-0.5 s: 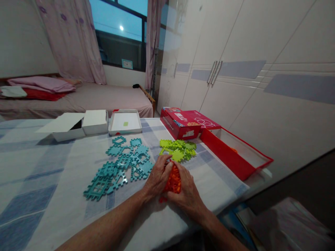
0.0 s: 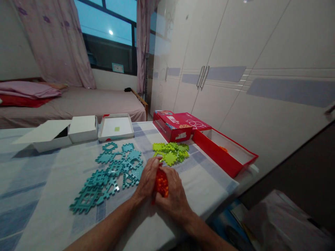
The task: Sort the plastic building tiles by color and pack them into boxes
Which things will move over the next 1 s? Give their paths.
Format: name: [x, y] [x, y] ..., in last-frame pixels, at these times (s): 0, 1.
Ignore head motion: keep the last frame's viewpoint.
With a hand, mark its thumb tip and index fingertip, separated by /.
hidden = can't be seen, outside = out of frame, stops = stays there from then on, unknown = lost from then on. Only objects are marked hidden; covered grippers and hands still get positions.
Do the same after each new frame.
bunch of orange tiles: [162, 183] [192, 154]
right hand: [162, 192]/[159, 170] [193, 152]/[197, 144]

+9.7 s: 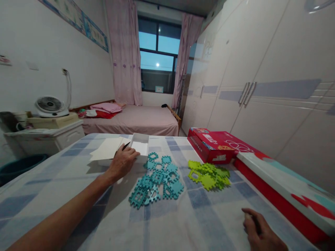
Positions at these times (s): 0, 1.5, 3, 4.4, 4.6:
bunch of lime green tiles: [209, 175] [198, 169] [194, 194] [199, 190] [202, 212]
small white box: [139, 146] [206, 211] stops
left hand: [135, 158]/[139, 157] [211, 240]/[202, 239] outside/[202, 247] [213, 246]/[205, 242] outside/[212, 247]

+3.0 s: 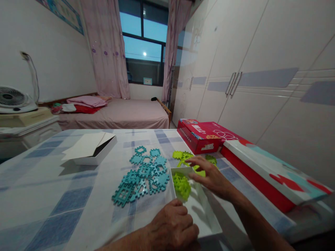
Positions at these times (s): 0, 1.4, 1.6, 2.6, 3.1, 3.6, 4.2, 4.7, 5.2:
bunch of lime green tiles: [182, 185] [186, 181] [188, 202] stops
left hand: [201, 239]/[190, 235] [200, 232]/[193, 230] [203, 238]/[199, 234] [205, 247]/[202, 224] [170, 190]/[177, 178] [189, 219]/[196, 213] [188, 216]/[190, 219] [186, 216]/[188, 224] [175, 194]/[181, 189]
right hand: [190, 174]/[184, 163] [188, 181]/[179, 166] [181, 164]/[178, 161] [179, 159]/[180, 155] [190, 154]/[191, 150] [206, 167]/[207, 157] [205, 170]/[205, 159] [214, 163]/[211, 156] [191, 178]/[188, 166]

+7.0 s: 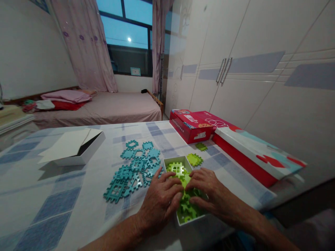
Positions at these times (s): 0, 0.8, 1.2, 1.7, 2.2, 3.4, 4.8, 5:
bunch of lime green tiles: [184, 193] [227, 154] stops
small white box: [185, 191] [185, 191] [185, 191] [185, 191] [185, 191] [186, 193] [230, 161] [230, 161]
left hand: [177, 192]/[184, 192] [165, 177]/[174, 175] [164, 175]/[172, 172] [170, 181]/[178, 181] [167, 179]/[175, 174] [165, 174]/[174, 174] [166, 174]/[168, 164] [118, 147]/[114, 138]
right hand: [191, 198]/[187, 191] [192, 162]/[195, 153] [194, 163]/[194, 150] [198, 151]/[197, 147] [202, 150]/[202, 147] [197, 227]/[192, 218] [208, 183]/[206, 174] [205, 183]/[205, 177]

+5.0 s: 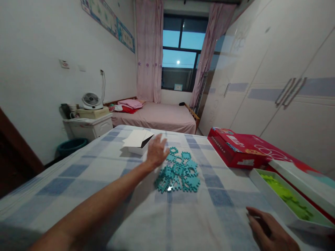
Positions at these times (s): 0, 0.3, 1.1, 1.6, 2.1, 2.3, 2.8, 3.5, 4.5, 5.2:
small white box: [140, 145] [140, 145] [140, 145] [140, 145] [140, 145] [140, 145] [140, 145] [140, 145] [168, 147] [154, 153]
white cardboard cover: [136, 139] [134, 140] [141, 140] [199, 156] [259, 187] [289, 188] [282, 187] [282, 186] [294, 194] [294, 194]
white cardboard cover: [147, 136] [147, 136] [147, 136] [147, 136] [147, 136] [147, 136] [147, 136] [147, 136] [179, 150] [297, 199]
left hand: [167, 150]/[165, 142] [145, 143]/[132, 139] [141, 148]/[143, 144] [182, 175]/[195, 165] [201, 205]/[217, 204] [193, 196]/[208, 195] [189, 193]/[202, 192] [182, 181]/[191, 175] [168, 164]/[167, 147] [155, 162]/[151, 147]
right hand: [249, 218]/[248, 212] [249, 216]/[246, 211] [250, 217]/[245, 212] [236, 211]/[228, 195] [271, 204]/[267, 190] [316, 200]/[304, 187] [275, 201]/[285, 193] [279, 197]/[287, 186] [227, 198]/[223, 183] [317, 197]/[306, 191]

